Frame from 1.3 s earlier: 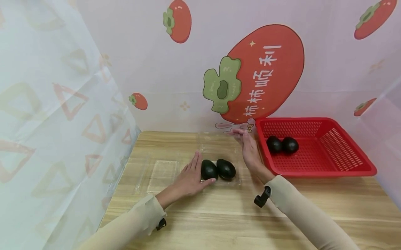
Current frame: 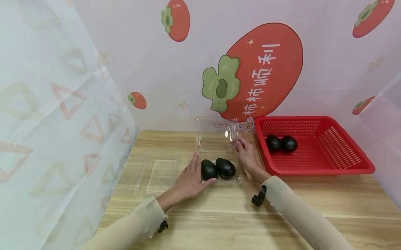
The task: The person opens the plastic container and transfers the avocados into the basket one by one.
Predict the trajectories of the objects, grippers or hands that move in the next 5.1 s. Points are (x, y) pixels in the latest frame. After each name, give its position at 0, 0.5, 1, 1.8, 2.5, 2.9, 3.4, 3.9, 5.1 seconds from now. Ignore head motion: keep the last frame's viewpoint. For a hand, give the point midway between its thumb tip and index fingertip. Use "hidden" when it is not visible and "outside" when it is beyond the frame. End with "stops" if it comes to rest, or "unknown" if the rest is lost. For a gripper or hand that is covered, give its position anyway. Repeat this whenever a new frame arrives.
right hand: (236, 139) (236, 142) (236, 144) (236, 143) (224, 151) (224, 160) (226, 166) (225, 167) (222, 171)

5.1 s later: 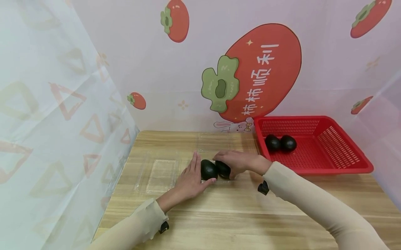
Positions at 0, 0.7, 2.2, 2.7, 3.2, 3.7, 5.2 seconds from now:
dark green avocado: (224, 169) (223, 170) (222, 169) (222, 166) (222, 161) (223, 158) (247, 137)
right hand: (221, 171) (221, 172) (219, 172) (219, 169) (218, 164) (217, 161) (242, 138)

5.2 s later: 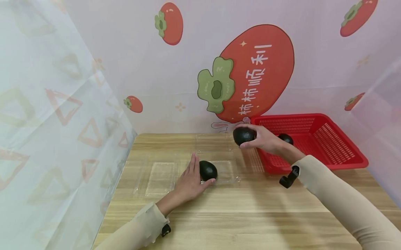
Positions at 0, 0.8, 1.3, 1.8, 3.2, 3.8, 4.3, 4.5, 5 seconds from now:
dark green avocado: (244, 136) (258, 126) (265, 123) (273, 122) (294, 121) (301, 124) (304, 126) (305, 128) (304, 131)
right hand: (239, 138) (252, 127) (258, 123) (267, 120) (289, 120) (296, 123) (299, 126) (300, 128) (301, 130)

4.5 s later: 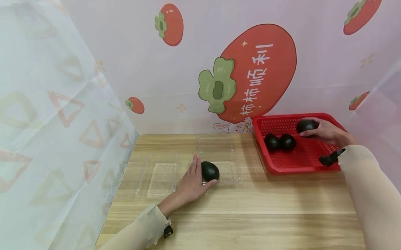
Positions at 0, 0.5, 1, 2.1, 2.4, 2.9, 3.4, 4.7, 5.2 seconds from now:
dark green avocado: (308, 128) (307, 131) (306, 134) (304, 137) (304, 139) (303, 139) (304, 141) stops
right hand: (302, 128) (303, 130) (302, 134) (300, 138) (301, 138) (300, 139) (301, 138) (300, 131) (294, 129)

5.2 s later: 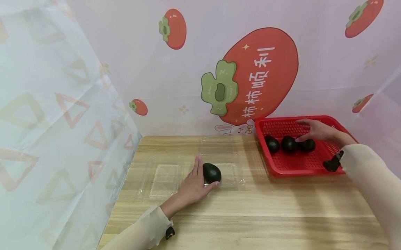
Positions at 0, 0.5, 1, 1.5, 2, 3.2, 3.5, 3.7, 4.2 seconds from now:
right hand: (297, 131) (286, 132) (272, 135) (258, 142) (248, 149) (227, 166) (223, 168) (221, 170) (215, 173)

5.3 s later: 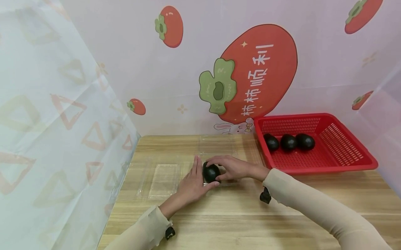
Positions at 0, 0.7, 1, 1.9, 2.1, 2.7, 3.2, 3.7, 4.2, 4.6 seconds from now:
dark green avocado: (211, 173) (213, 173) (217, 172) (224, 172) stops
right hand: (210, 175) (210, 174) (214, 173) (221, 172) (221, 172) (219, 173) stops

